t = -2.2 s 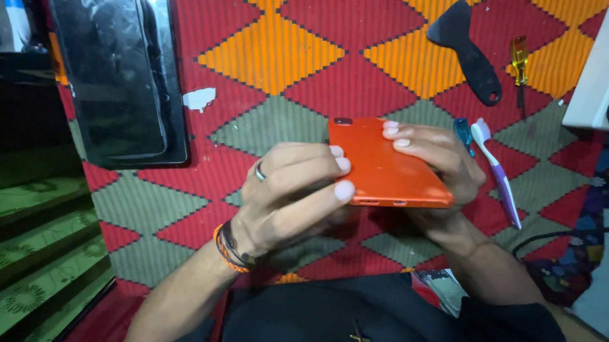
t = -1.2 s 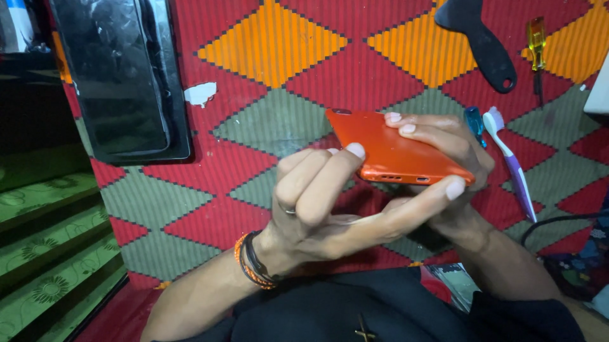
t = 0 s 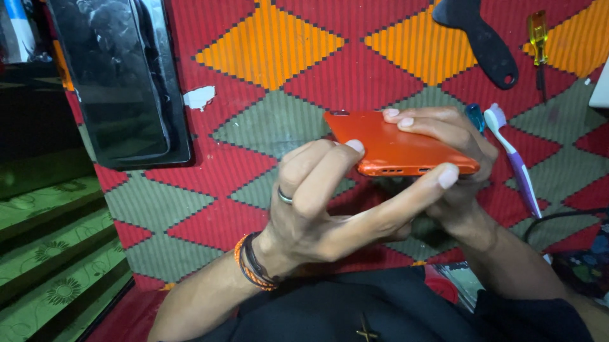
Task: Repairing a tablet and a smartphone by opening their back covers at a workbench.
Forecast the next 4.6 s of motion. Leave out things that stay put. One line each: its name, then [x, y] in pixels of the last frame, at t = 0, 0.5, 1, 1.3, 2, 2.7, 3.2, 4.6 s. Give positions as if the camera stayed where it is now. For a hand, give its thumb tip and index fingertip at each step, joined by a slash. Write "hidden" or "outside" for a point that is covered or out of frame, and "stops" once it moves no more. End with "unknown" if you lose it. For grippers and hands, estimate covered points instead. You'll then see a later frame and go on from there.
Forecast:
orange smartphone: [398, 145] [404, 141] [391, 137] [402, 135] [401, 137] [408, 144] [390, 173] [403, 155]
left hand: [418, 197]/[431, 175] [390, 184]/[388, 158] [424, 183]/[449, 170] [369, 162]/[360, 149] [348, 137]/[346, 115] [355, 159]/[350, 146] [354, 139]/[360, 105] [338, 147]/[355, 122]
right hand: [400, 164]/[406, 127] [393, 156]/[412, 123] [390, 148]/[404, 119] [394, 156]/[407, 120] [398, 145]/[407, 121] [391, 146]/[406, 117] [355, 169]/[386, 167] [410, 152]/[421, 128]

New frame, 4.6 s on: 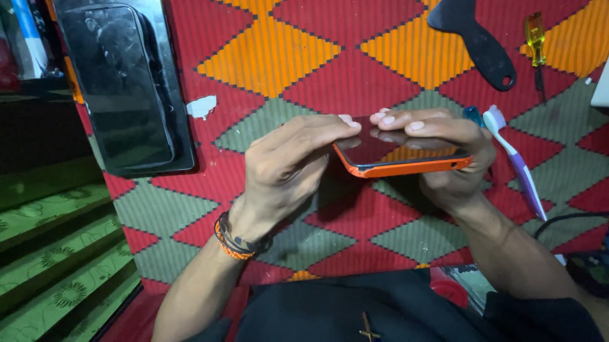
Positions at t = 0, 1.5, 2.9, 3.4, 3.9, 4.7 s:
orange smartphone: [400, 158] [400, 138] [404, 118] [356, 101] [344, 109] [366, 90]
phone display panel with white backing: [395, 145] [396, 129] hidden hidden hidden [366, 90]
left hand: [337, 152]/[351, 127] [331, 139]/[346, 110] [327, 137]/[340, 111] [376, 182]/[331, 69] [360, 150]/[339, 75] [327, 119]/[350, 82]
right hand: [408, 154]/[417, 131] [394, 138]/[410, 116] [385, 126]/[378, 110] [350, 189]/[368, 143] [342, 204]/[359, 140] [393, 127]/[426, 75]

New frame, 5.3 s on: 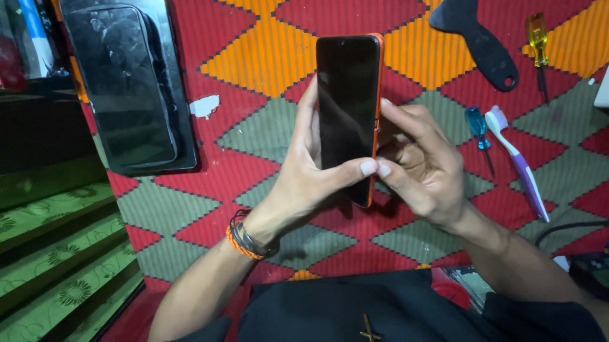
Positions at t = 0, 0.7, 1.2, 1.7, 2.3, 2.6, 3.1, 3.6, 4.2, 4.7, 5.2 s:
orange smartphone: [354, 119] [341, 134] [340, 139] [338, 135] [404, 64] [416, 58] [397, 60] [397, 61] [353, 100] [350, 125] [342, 145]
phone display panel with white backing: [346, 116] [332, 130] [321, 120] [303, 137] [292, 107] [234, 75] [227, 83] [224, 61] [234, 70] stops
left hand: [370, 167]/[329, 72] [336, 158]/[357, 89] [329, 157]/[359, 101] [349, 169]/[355, 108] [306, 113]/[305, 75] [239, 87]/[173, 28] [261, 92]/[201, 39] [263, 85]/[195, 33] [354, 138]/[352, 89] [351, 142]/[349, 96] [353, 189]/[349, 103]
right hand: [378, 165]/[383, 107] [335, 217]/[351, 141] [330, 229]/[343, 161] [333, 220]/[343, 166] [443, 117]/[436, 61] [439, 110]/[451, 53] [431, 115]/[439, 63] [427, 120]/[438, 64] [382, 173]/[390, 115] [482, 54]/[488, 54] [483, 61]/[499, 12]

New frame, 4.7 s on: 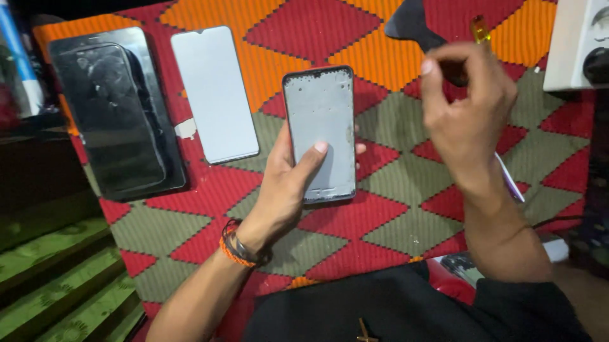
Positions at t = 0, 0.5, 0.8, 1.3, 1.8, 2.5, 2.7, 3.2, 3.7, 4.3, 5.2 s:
orange smartphone: [322, 133] [316, 152] [304, 146] [312, 169] [319, 180] [299, 200] [296, 195] [319, 182] [302, 171] [279, 181] [303, 180]
black plastic scraper: [421, 34] [429, 47] [435, 65] [433, 107] [426, 139] [420, 158] [399, 165] [419, 221] [394, 187] [370, 175] [386, 158]
left hand: [323, 148]/[319, 107] [328, 189]/[319, 114] [290, 167]/[333, 118] [322, 183]/[339, 155] [327, 201]/[348, 173] [344, 245]/[294, 128] [338, 222]/[277, 141] [348, 184]/[299, 134] [341, 172]/[305, 122] [341, 163]/[312, 112] [366, 184]/[322, 123]
right hand: [431, 60]/[435, 60] [435, 66]/[438, 24] [424, 80]/[434, 46] [404, 128]/[434, 57] [436, 180]/[405, 91] [410, 160]/[412, 138] [436, 195]/[385, 125] [410, 230]/[422, 207] [378, 192]/[385, 177] [355, 184]/[364, 166] [373, 165]/[383, 153]

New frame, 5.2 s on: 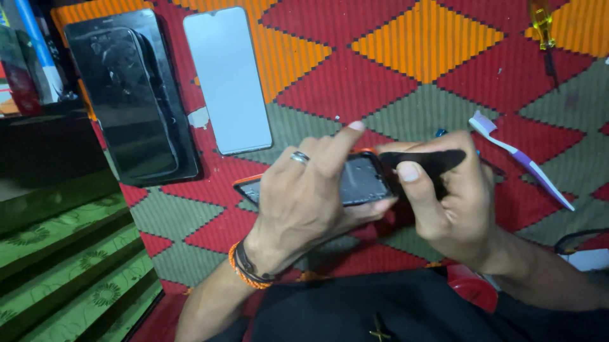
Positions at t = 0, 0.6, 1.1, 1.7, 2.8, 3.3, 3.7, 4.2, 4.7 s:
orange smartphone: [324, 183] [316, 169] [318, 172] [317, 175] [318, 174] [332, 168] [289, 147] [268, 146] [263, 154]
black plastic scraper: [423, 162] [404, 167] [411, 170] [405, 167] [406, 153] [449, 150] [433, 184] [398, 203] [385, 203]
left hand: [397, 189]/[349, 120] [366, 173]/[332, 117] [369, 169]/[331, 120] [373, 168]/[342, 114] [368, 197]/[360, 125] [293, 193]/[297, 162] [262, 139]/[245, 101] [254, 136]/[238, 108] [264, 156]/[232, 136]
right hand: [406, 169]/[420, 155] [383, 172]/[389, 152] [390, 173]/[405, 159] [391, 170]/[395, 156] [383, 159]/[399, 140] [410, 157]/[447, 135] [382, 196]/[422, 171] [365, 200]/[383, 188] [362, 193]/[367, 182]

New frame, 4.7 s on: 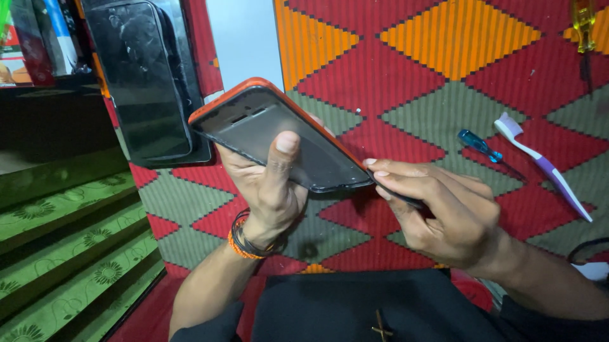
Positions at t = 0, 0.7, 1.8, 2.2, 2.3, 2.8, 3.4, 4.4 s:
orange smartphone: [284, 139] [281, 142] [296, 128] [293, 126] [294, 125] [295, 117] [300, 121] [323, 138]
black plastic scraper: [404, 198] [387, 193] [383, 172] [378, 172] [378, 172] [410, 163] [408, 182] [436, 185]
left hand: [284, 141]/[254, 118] [289, 149]/[251, 128] [310, 130]/[284, 112] [308, 126]/[281, 110] [308, 127]/[281, 107] [291, 111]/[270, 82] [298, 190]/[325, 77] [348, 152]/[370, 89]
right hand: [380, 186]/[389, 175] [372, 179]/[376, 173] [368, 172]/[380, 168] [369, 174]/[377, 165] [368, 172]/[378, 166] [387, 166]/[401, 153] [389, 175]/[390, 153] [389, 172]/[398, 123]

